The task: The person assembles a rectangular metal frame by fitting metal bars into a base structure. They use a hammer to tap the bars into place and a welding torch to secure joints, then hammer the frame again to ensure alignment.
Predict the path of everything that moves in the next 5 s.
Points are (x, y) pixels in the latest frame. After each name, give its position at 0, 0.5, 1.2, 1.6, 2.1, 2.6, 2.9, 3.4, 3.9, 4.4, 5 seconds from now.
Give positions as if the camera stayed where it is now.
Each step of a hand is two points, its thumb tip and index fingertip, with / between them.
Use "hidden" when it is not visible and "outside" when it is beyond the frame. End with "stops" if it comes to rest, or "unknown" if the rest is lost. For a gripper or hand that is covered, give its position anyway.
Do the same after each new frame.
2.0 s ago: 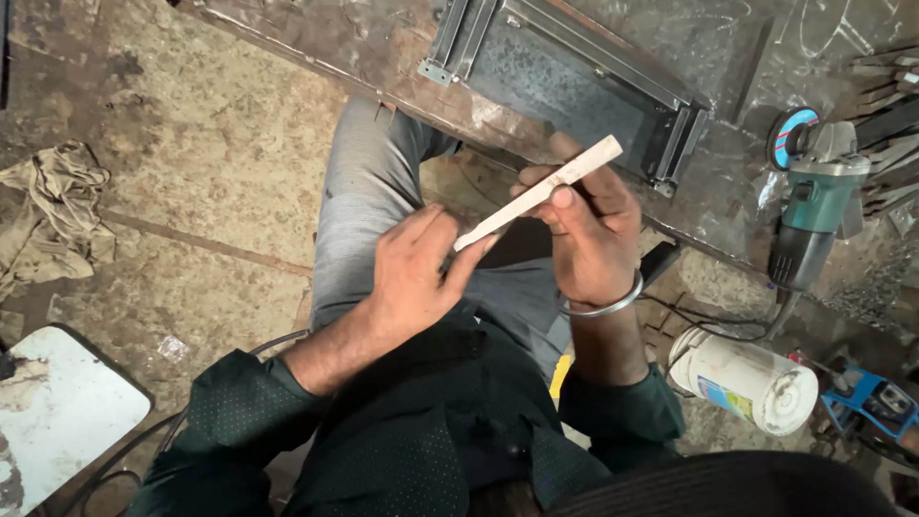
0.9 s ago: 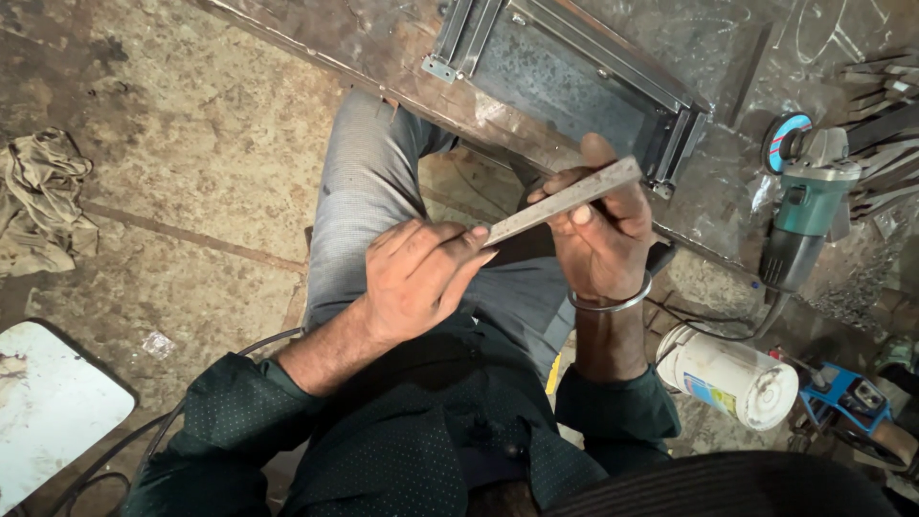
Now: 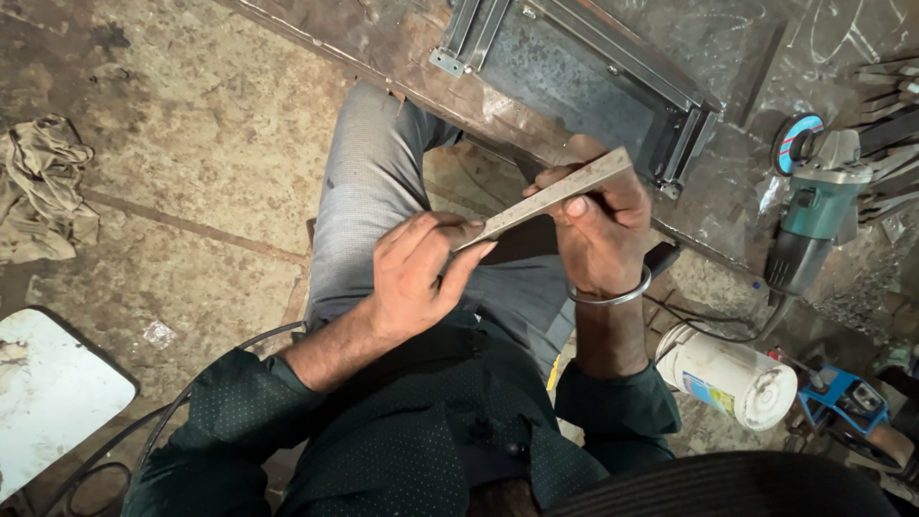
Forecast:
short square metal bar: (543, 200) (533, 151) (502, 29) outside outside outside outside outside outside outside (476, 2)
left hand: (487, 245)/(471, 234) (481, 206)/(449, 224) (478, 103)/(457, 99) (482, 61)/(461, 65) (489, 49)/(470, 52) (493, 59)/(470, 54) (489, 55)/(470, 56) (490, 57)/(463, 53) (467, 78)/(443, 74) (459, 73)/(443, 58) (453, 88)/(441, 62)
right hand: (573, 206)/(580, 147) (558, 142)/(557, 119) (513, 15)/(512, 4) (507, 12)/outside (498, 18)/outside (491, 26)/outside (489, 31)/outside (492, 34)/outside (483, 42)/outside (646, 44)/(653, 32) (638, 50)/(640, 44)

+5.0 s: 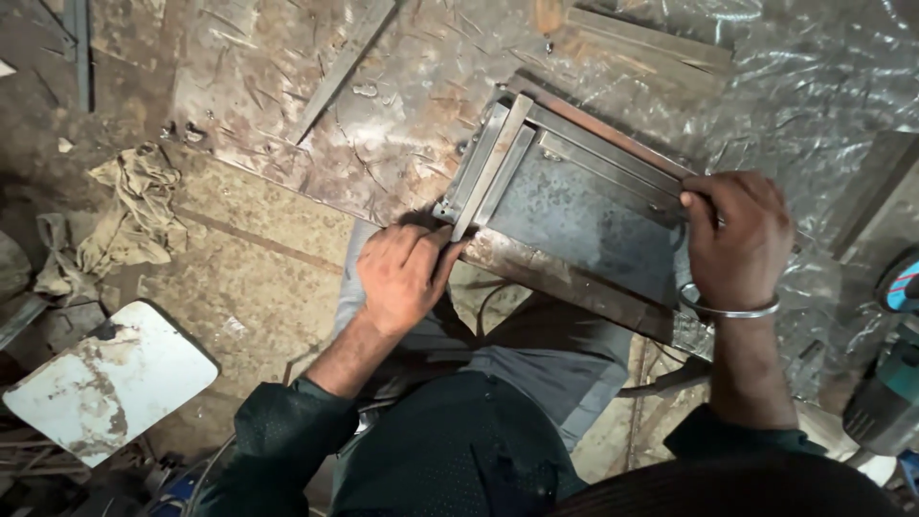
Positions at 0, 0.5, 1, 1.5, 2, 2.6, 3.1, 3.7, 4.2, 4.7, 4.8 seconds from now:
left hand: (463, 246)/(448, 231) (464, 247)/(446, 229) (462, 243)/(447, 231) (473, 254)/(443, 229) (532, 199)/(558, 102) (534, 180)/(547, 101) (532, 179)/(545, 102) (652, 241)/(689, 181) (684, 259)/(728, 202) (707, 256)/(758, 204) (712, 257)/(764, 205)
right hand: (690, 198)/(692, 193) (686, 197)/(694, 192) (681, 194)/(692, 190) (688, 192)/(699, 188) (696, 187)/(705, 186) (696, 182)/(705, 181) (689, 179)/(696, 175) (705, 179)/(721, 168) (767, 258)/(801, 240) (762, 243)/(781, 232) (759, 241)/(779, 228)

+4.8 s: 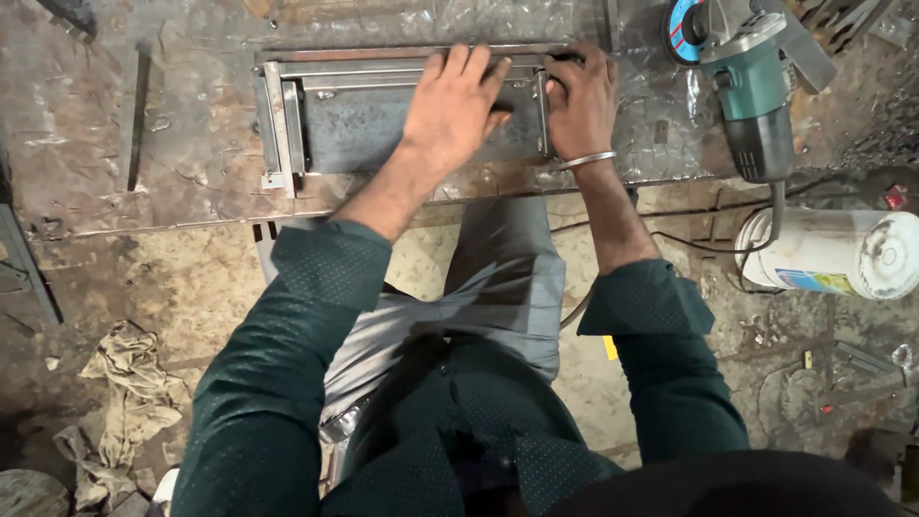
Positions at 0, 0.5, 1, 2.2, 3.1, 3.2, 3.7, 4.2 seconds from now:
left hand: (507, 119)/(503, 55) (511, 120)/(502, 58) (345, 141)/(293, 74) (296, 136)/(269, 66) (289, 86)/(282, 75) (287, 91)/(280, 78) (277, 94)/(276, 85) (293, 95)/(279, 77)
right hand: (549, 86)/(548, 66) (554, 94)/(552, 74) (555, 98)/(561, 79) (560, 96)/(565, 74) (554, 69)/(567, 56) stops

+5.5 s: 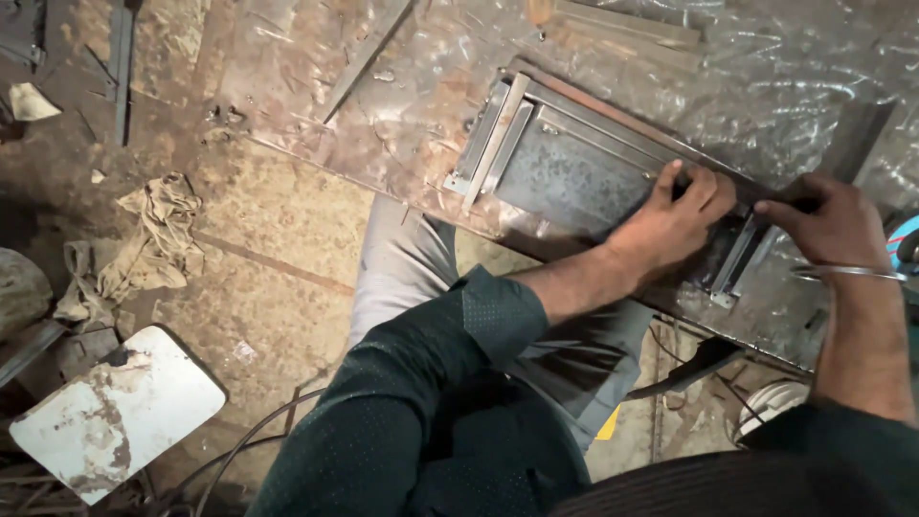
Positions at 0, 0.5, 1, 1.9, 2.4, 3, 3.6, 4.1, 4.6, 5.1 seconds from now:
left hand: (695, 220)/(702, 186) (693, 255)/(723, 205) (698, 249)/(725, 196) (708, 242)/(737, 185) (708, 245)/(721, 184) (710, 248)/(729, 192) (717, 221)/(731, 183) (720, 236)/(736, 180) (719, 236)/(733, 182) (716, 239)/(734, 187)
right hand: (761, 210)/(787, 211) (624, 119)/(676, 50) (549, 101)/outside (608, 78)/outside (785, 422)/(811, 421) (558, 264)/(597, 255) (457, 218)/(502, 199) stops

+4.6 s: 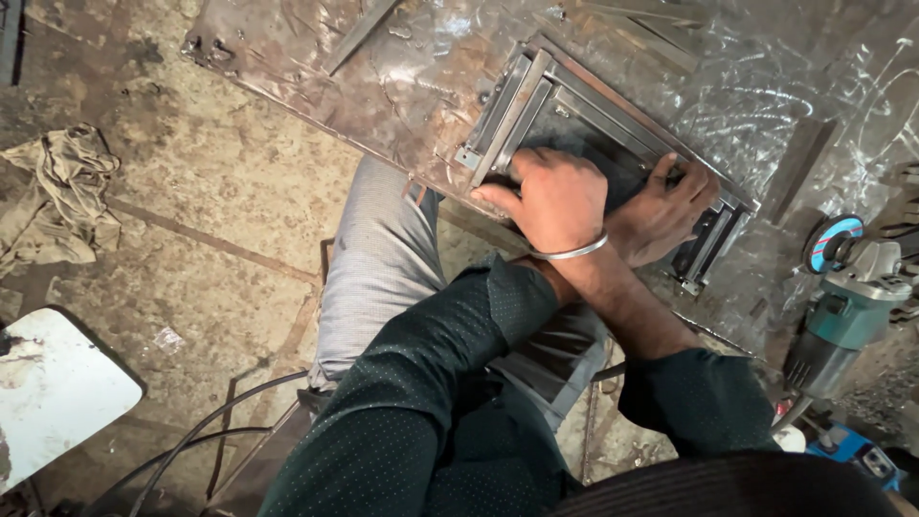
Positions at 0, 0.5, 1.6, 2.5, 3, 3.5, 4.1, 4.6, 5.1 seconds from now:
left hand: (689, 233)/(707, 183) (687, 235)/(707, 188) (678, 232)/(694, 185) (663, 234)/(682, 179) (665, 227)/(683, 173) (667, 227)/(686, 176) (645, 217)/(676, 175) (661, 215)/(695, 173) (706, 237)/(699, 197)
right hand: (478, 194)/(520, 178) (474, 194)/(520, 178) (510, 199)/(554, 195) (672, 308)/(682, 313) (661, 319)/(667, 318) (628, 343)/(636, 343) (514, 404)/(515, 406) (503, 406)/(502, 409) (506, 408)/(505, 409)

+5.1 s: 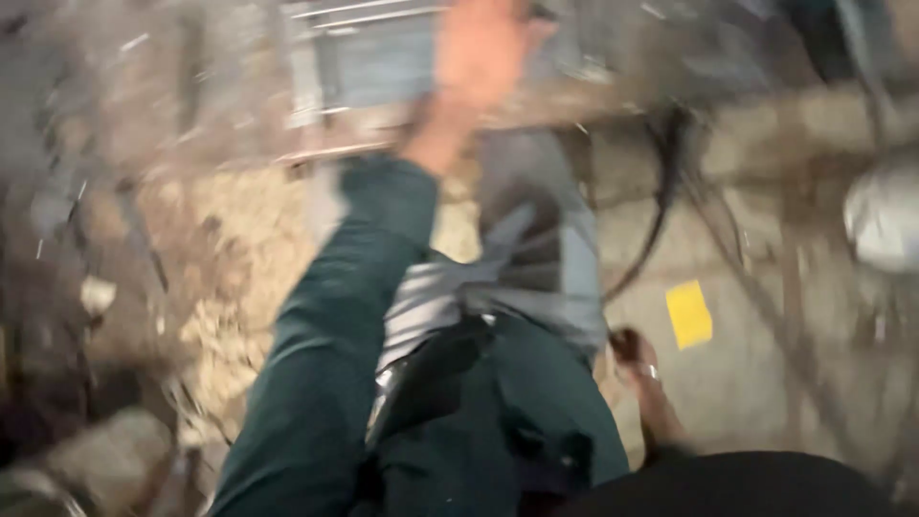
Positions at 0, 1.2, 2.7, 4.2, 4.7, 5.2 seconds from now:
left hand: (556, 26)/outside (296, 412)/(292, 422) (321, 427)/(323, 435) outside unknown
right hand: (608, 333)/(611, 336) (527, 255)/(548, 240) unknown

